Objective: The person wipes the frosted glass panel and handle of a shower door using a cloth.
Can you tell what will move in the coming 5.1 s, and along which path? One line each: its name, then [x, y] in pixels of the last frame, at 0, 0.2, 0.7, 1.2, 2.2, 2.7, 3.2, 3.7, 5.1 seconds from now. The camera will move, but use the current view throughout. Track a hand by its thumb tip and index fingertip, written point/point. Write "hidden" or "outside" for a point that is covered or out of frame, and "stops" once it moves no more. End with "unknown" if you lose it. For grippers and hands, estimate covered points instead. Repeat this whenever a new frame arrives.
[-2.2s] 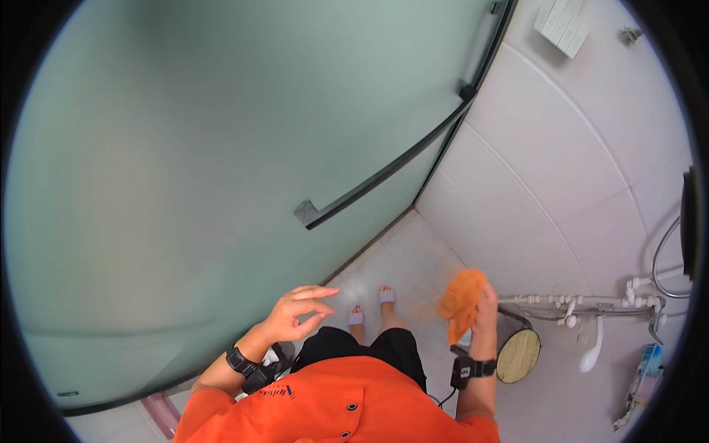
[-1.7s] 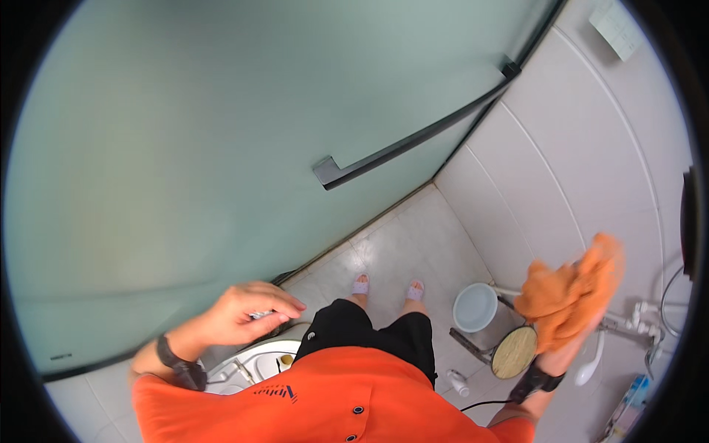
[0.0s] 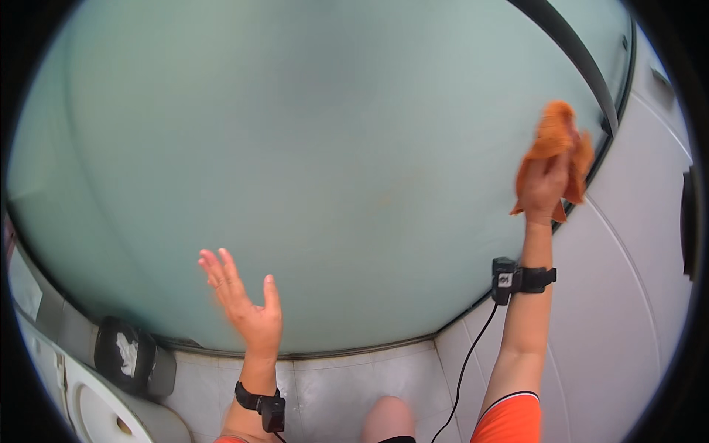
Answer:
orange cloth: [556, 150] [525, 96] [455, 73] [263, 49] [397, 75] outside [354, 25] [298, 257] [234, 245]
left hand: [261, 279]/[220, 247] [268, 278]/[229, 243] [260, 293]/[242, 254] [265, 295]/[244, 253] [270, 295]/[245, 251] [270, 297]/[247, 255] [271, 298]/[251, 257] [207, 293]/[179, 269] [196, 298]/[169, 273]
right hand: [525, 148]/[540, 125] [515, 70]/[525, 54] [435, 103]/[436, 76] [214, 74]/[220, 9] [371, 84]/[351, 22] outside [327, 11]/outside [262, 264]/[266, 257] [222, 257]/[201, 239]

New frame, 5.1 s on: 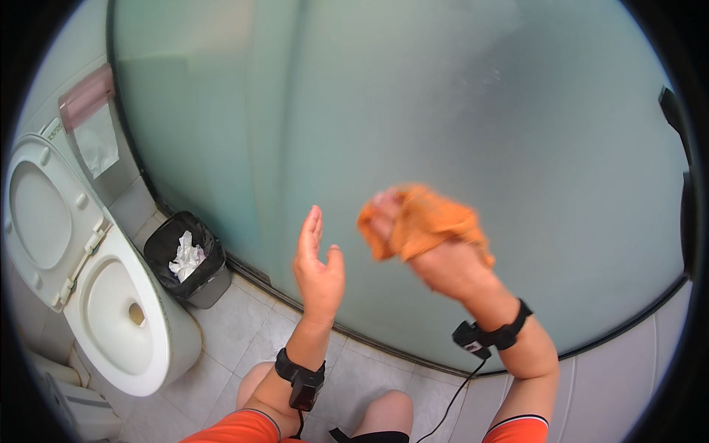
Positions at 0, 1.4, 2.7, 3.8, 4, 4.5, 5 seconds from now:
orange cloth: [427, 225] [412, 297] [214, 55] [286, 9] outside [371, 233] [361, 258]
left hand: [333, 248]/[315, 210] [323, 241]/[309, 214] [268, 50]/[262, 28] outside [459, 9]/outside [383, 256]/[391, 219] [392, 287]/[402, 265]
right hand: [405, 229]/[393, 201] [417, 262]/[411, 236] [525, 269]/[562, 243] [495, 281]/[547, 244] [494, 283]/[548, 245] [507, 279]/[554, 245] [521, 279]/[551, 246]

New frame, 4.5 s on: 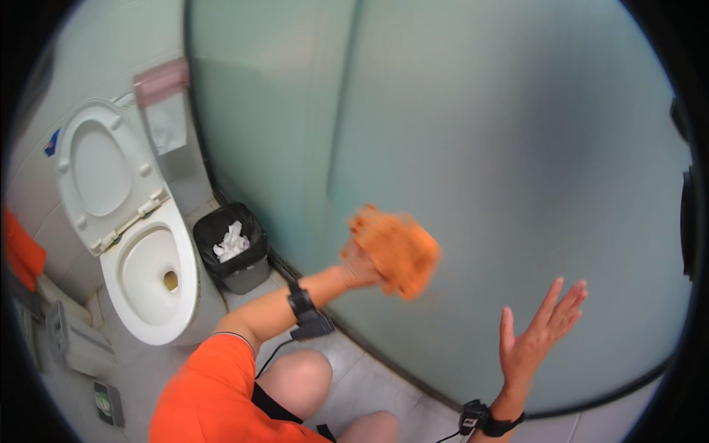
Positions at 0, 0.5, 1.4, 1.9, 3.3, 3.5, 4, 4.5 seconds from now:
orange cloth: [397, 250] [385, 273] [433, 344] [555, 386] [541, 352] [597, 393] [492, 313] [600, 394]
left hand: [404, 273]/[416, 241] [409, 305]/[420, 285] [439, 347]/[455, 337] [423, 374]/[438, 364] [382, 316]/[377, 305] [380, 314]/[376, 304] [374, 308]/[374, 300] [371, 310]/[372, 301]
right hand: [514, 311]/[562, 280] [524, 310]/[556, 279] [456, 389]/[454, 369] [549, 379]/[574, 362] [544, 358]/[560, 340] [605, 388]/[610, 385] [467, 320]/[478, 302] [601, 390]/[608, 391]

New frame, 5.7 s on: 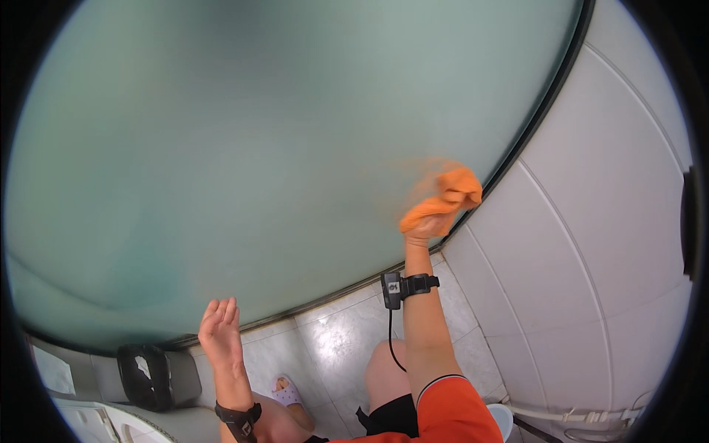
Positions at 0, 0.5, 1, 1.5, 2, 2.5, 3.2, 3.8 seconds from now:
orange cloth: [445, 199] [416, 198] [398, 237] [385, 236] [369, 255] [355, 261] [369, 269] [287, 315]
right hand: [445, 206]/[442, 191] [370, 212]/[409, 203] [406, 237]/[386, 220] [351, 242]/[375, 231] [337, 251]/[356, 236] [372, 261]/[374, 252] [380, 270]/[377, 259] [318, 304]/[297, 288]

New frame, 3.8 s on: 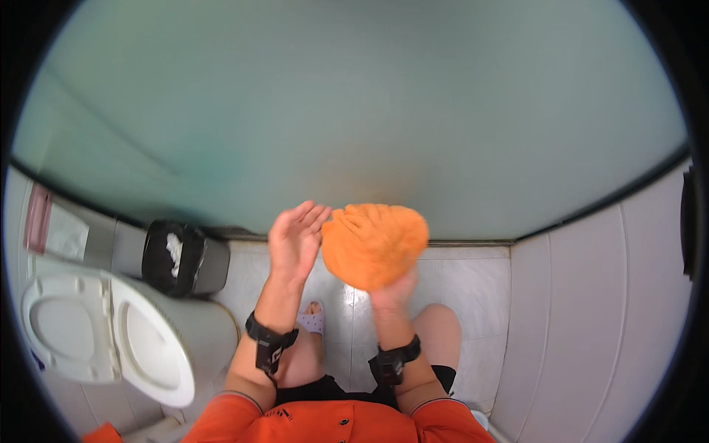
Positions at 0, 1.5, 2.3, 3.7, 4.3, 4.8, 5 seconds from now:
orange cloth: [373, 244] [394, 273] [376, 211] [316, 199] [264, 188] [292, 219] [250, 187]
left hand: [293, 208]/[315, 202] [350, 262]/[363, 256] [253, 209]/[238, 198] [224, 207]/[231, 192] [204, 246]/[205, 223] [195, 269]/[194, 243] [192, 271]/[192, 246]
right hand: [412, 244]/[395, 220] [432, 255]/[408, 235] [362, 225]/[363, 215] [312, 222]/[304, 213] [263, 212]/[254, 201] [290, 235]/[285, 229] [251, 214]/[247, 205]

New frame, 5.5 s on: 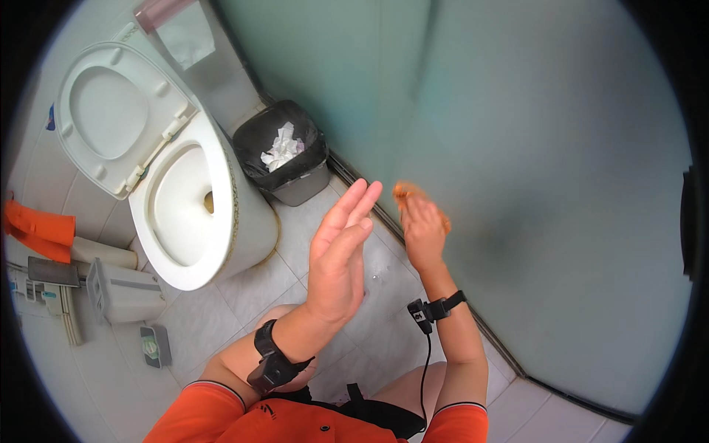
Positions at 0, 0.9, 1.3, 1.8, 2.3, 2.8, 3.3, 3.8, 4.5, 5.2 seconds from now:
orange cloth: [421, 203] [443, 146] [444, 221] [417, 212] [380, 145] [393, 211] [414, 218] [462, 295] [472, 336] [460, 326]
left hand: [365, 225]/[364, 185] [360, 233]/[359, 192] [379, 232]/[382, 196] [349, 225]/[353, 189] [358, 234]/[359, 196] [337, 237]/[339, 198] [367, 237]/[369, 201] [390, 232]/[391, 199] [483, 295]/[479, 300] [468, 319]/[469, 294]
right hand: [407, 214]/[409, 200] [425, 166]/[431, 147] [433, 237]/[432, 227] [416, 230]/[413, 216] [375, 171]/[375, 150] [384, 222]/[384, 204] [396, 226]/[394, 213] [451, 304]/[453, 296] [508, 327]/[489, 307] [470, 322]/[477, 308]

